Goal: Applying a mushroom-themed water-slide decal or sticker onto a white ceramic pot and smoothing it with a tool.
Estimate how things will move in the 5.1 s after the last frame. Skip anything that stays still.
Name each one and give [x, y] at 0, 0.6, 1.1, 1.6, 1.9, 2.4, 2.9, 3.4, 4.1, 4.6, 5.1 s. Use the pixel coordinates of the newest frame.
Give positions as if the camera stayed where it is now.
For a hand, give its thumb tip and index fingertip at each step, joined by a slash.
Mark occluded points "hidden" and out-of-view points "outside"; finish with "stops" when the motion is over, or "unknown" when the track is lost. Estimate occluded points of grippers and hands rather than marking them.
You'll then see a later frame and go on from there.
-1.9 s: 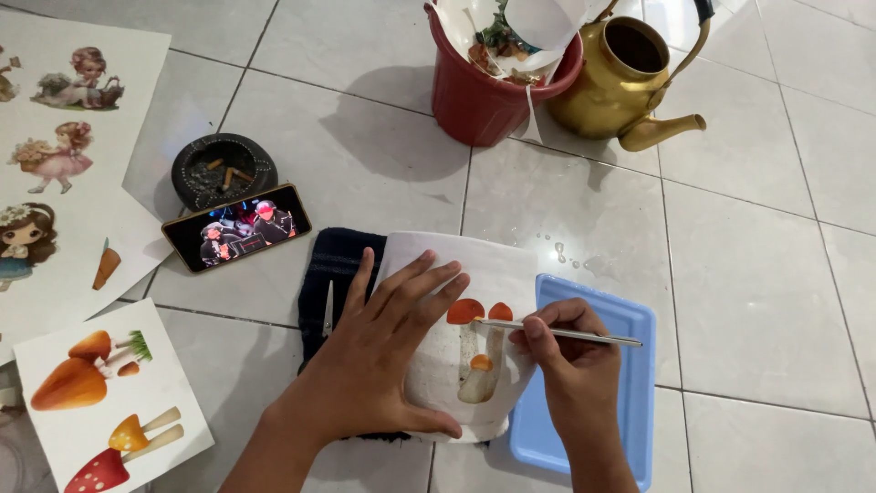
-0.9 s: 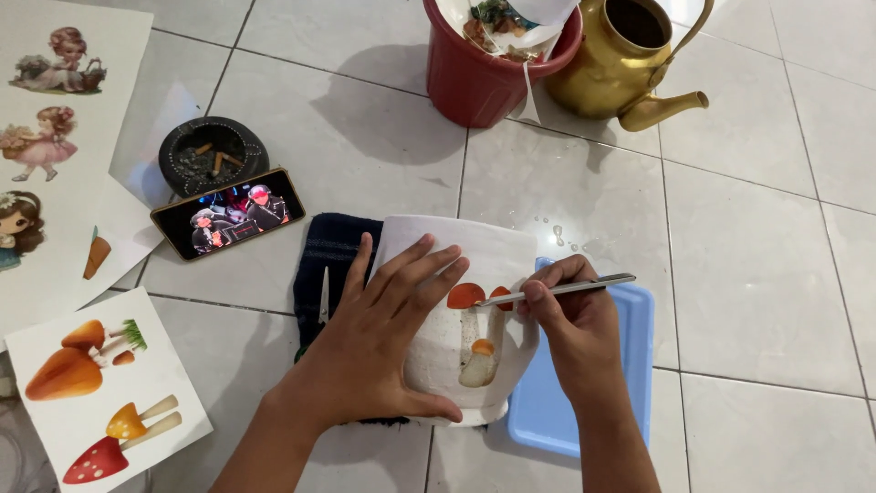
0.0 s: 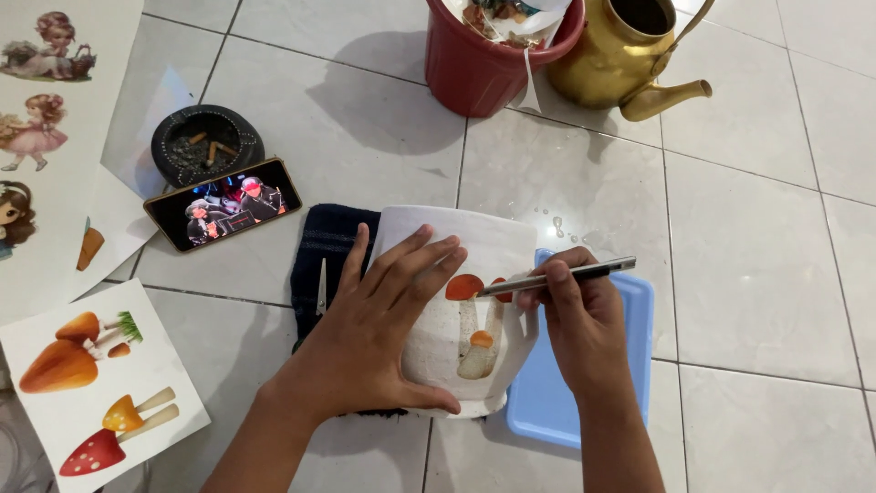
silver craft knife: [556, 277] [573, 275] [595, 293] [574, 272] [566, 275] [559, 276] [564, 279] [563, 286] [545, 284] stops
left hand: [463, 414]/[462, 252] [459, 409]/[459, 249] [458, 398]/[454, 244] [460, 405]/[447, 238] [461, 409]/[447, 237] [463, 412]/[447, 240] [458, 404]/[447, 234] [483, 384]/[456, 230] [486, 385]/[460, 232] stops
right hand: [559, 266]/[544, 278] [596, 266]/[539, 276] [600, 279]/[564, 289] [595, 257]/[565, 269] [617, 256]/[554, 269] [600, 262]/[546, 270] [544, 278]/[549, 275] [536, 284]/[543, 280] [515, 287]/[526, 282] stops

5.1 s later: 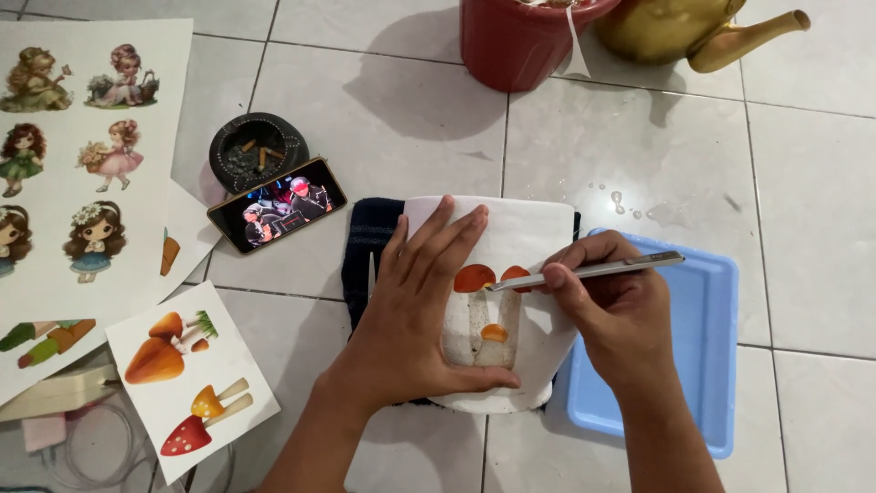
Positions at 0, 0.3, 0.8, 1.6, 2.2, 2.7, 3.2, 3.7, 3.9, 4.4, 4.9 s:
silver craft knife: [586, 273] [584, 272] [584, 273] [593, 283] [593, 316] [586, 332] [589, 329] [593, 319] [633, 328] [625, 337] [552, 365]
right hand: [549, 277]/[564, 270] [547, 276]/[561, 271] [548, 278]/[563, 272] [560, 279]/[580, 279] [562, 303]/[582, 308] [561, 315]/[576, 322] [563, 315]/[579, 320] [574, 309]/[588, 311] [633, 303]/[628, 313] [608, 321]/[615, 287] [530, 354]/[543, 315]

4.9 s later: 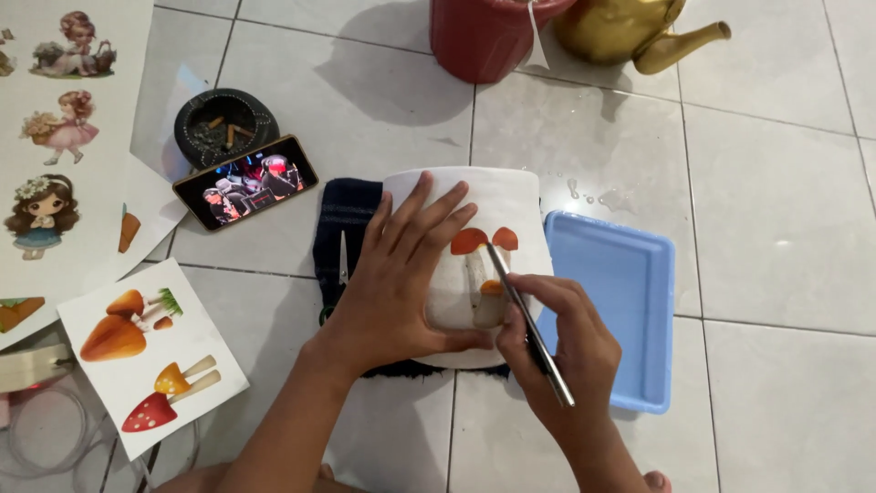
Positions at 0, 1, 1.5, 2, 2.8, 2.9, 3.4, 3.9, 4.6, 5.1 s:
silver craft knife: [530, 326] [529, 322] [522, 333] [525, 342] [527, 357] [528, 359] [521, 372] [578, 341] [584, 268] [569, 274]
left hand: [498, 341]/[475, 209] [490, 346]/[474, 228] [488, 345]/[472, 226] [489, 344]/[473, 223] [485, 342]/[470, 223] [486, 343]/[471, 222] [487, 347]/[470, 222] [484, 347]/[482, 243] [479, 346]/[469, 280] [478, 348]/[462, 282]
right hand: [509, 318]/[522, 280] [506, 314]/[509, 282] [497, 327]/[500, 295] [499, 336]/[505, 304] [503, 347]/[509, 318] [503, 348]/[508, 321] [499, 353]/[503, 334] [552, 331]/[575, 304] [554, 268]/[565, 262] [537, 273]/[552, 273]

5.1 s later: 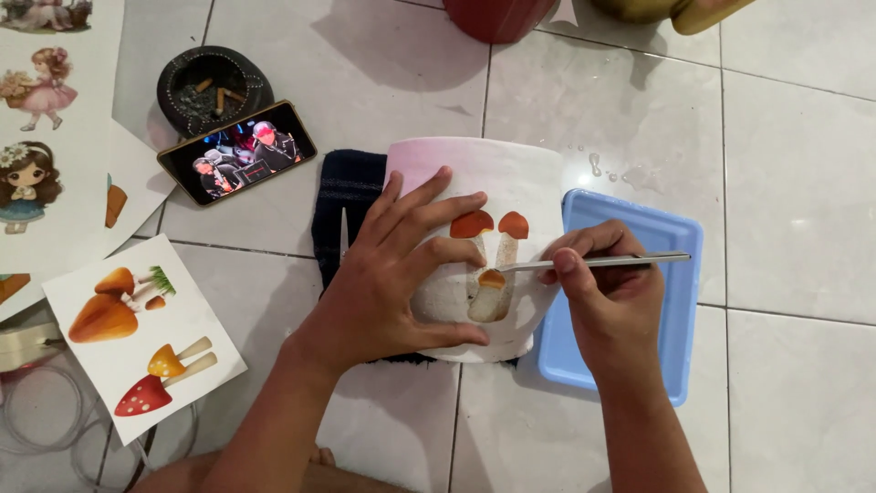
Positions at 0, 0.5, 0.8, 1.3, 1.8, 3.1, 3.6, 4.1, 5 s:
silver craft knife: [594, 262] [593, 264] [593, 265] [596, 264] [627, 257] [559, 316] [547, 322] [555, 328] [557, 333]
left hand: [488, 338]/[475, 267] [488, 340]/[476, 267] [488, 340]/[474, 267] [489, 338]/[476, 265] [503, 336]/[492, 176] [544, 314]/[489, 187] [544, 314]/[488, 185] [542, 319]/[487, 185] [533, 319]/[480, 179]
right hand: [558, 259]/[574, 259] [553, 262]/[572, 261] [557, 264]/[575, 262] [559, 261]/[578, 264] [624, 248]/[601, 234] [536, 316]/[547, 266] [515, 324]/[531, 281] [534, 325]/[537, 292] [541, 330]/[538, 297]

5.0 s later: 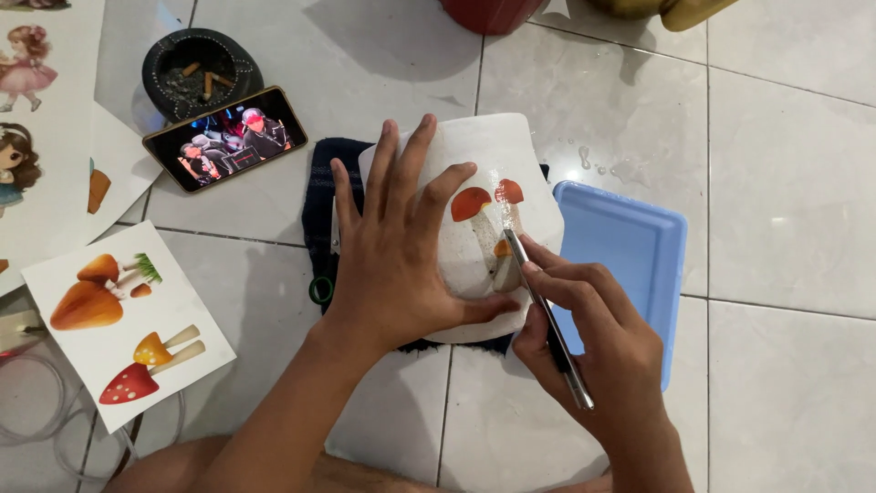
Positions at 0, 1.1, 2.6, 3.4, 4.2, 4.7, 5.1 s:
silver craft knife: [547, 319] [553, 328] [563, 307] [582, 287] [592, 281] [596, 268] [590, 253]
white ceramic pot with mushroom decals: [463, 227] [465, 232] [465, 240] [450, 241] [429, 233] stops
left hand: [524, 308]/[473, 167] [512, 323]/[468, 169] [497, 331]/[479, 186] [486, 257]/[474, 258] [437, 193]/[426, 182] [408, 165]/[373, 114] outside
right hand: [532, 316]/[529, 284] [536, 324]/[537, 292] [543, 306]/[538, 271] [584, 279]/[562, 251] [593, 274]/[570, 247] [605, 257]/[574, 231] [603, 241]/[564, 224]

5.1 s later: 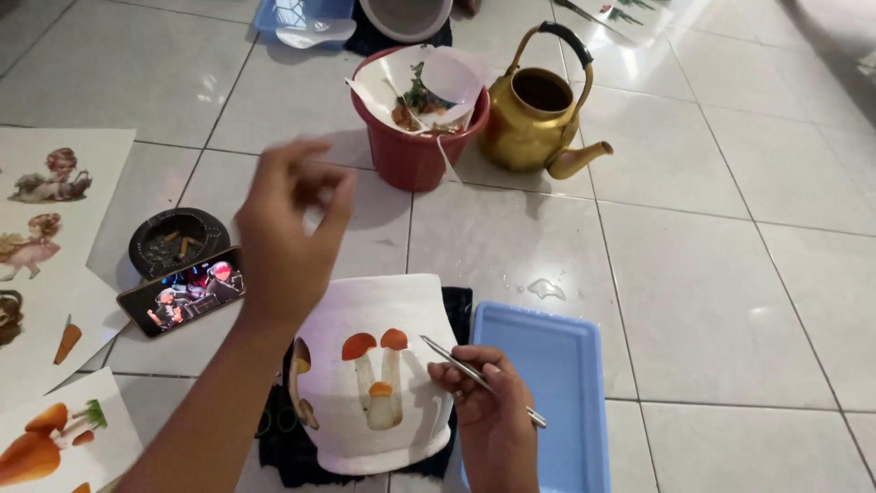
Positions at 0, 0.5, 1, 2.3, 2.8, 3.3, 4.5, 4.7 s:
silver craft knife: [483, 381] [458, 385] [459, 368] outside outside outside [454, 443] [450, 451]
white ceramic pot with mushroom decals: [374, 373] [374, 373] [374, 373] [374, 373] [374, 373] [374, 373] [357, 426] [360, 426]
left hand: [349, 188]/[327, 150] [395, 108]/[411, 60] [405, 94]/[410, 73] unknown
right hand: [492, 369]/[460, 356] [486, 373]/[449, 367] [485, 359]/[450, 351] outside/[584, 484] outside outside [438, 432]/[449, 400] [433, 440]/[446, 413]

